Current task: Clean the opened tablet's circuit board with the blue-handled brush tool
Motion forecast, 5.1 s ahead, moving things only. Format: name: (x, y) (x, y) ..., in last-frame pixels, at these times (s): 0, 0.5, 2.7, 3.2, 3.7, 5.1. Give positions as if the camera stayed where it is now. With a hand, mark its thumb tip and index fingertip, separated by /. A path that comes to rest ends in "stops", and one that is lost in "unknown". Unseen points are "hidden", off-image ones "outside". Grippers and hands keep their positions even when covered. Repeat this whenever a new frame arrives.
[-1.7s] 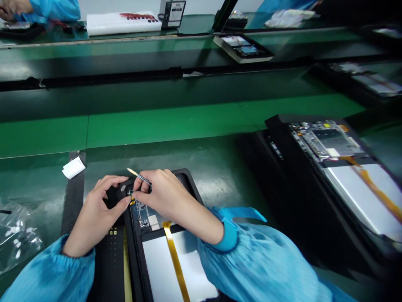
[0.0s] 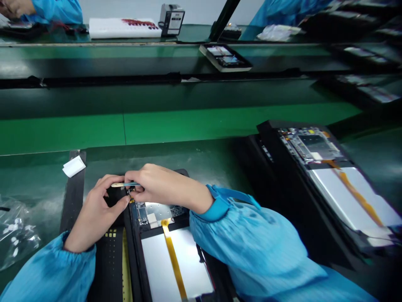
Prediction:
blue tweezers with cream tip: (127, 185) (153, 166) hidden hidden (144, 266) (155, 171)
black sticker sheet with yellow cutouts: (111, 264) (111, 264) hidden (115, 281) (118, 278) (89, 227)
left hand: (127, 194)/(127, 183) (97, 204)/(100, 182) unknown
right hand: (134, 192)/(131, 191) (143, 175)/(142, 180) unknown

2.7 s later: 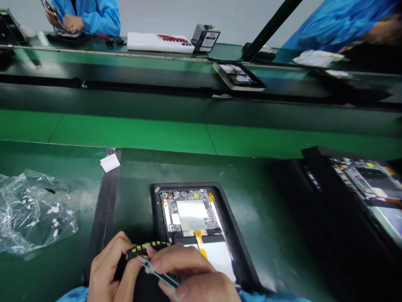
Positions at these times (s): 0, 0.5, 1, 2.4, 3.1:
blue tweezers with cream tip: hidden hidden (217, 271) (197, 179) (214, 166)
black sticker sheet with yellow cutouts: hidden (147, 282) (149, 280) (128, 221) (128, 221)

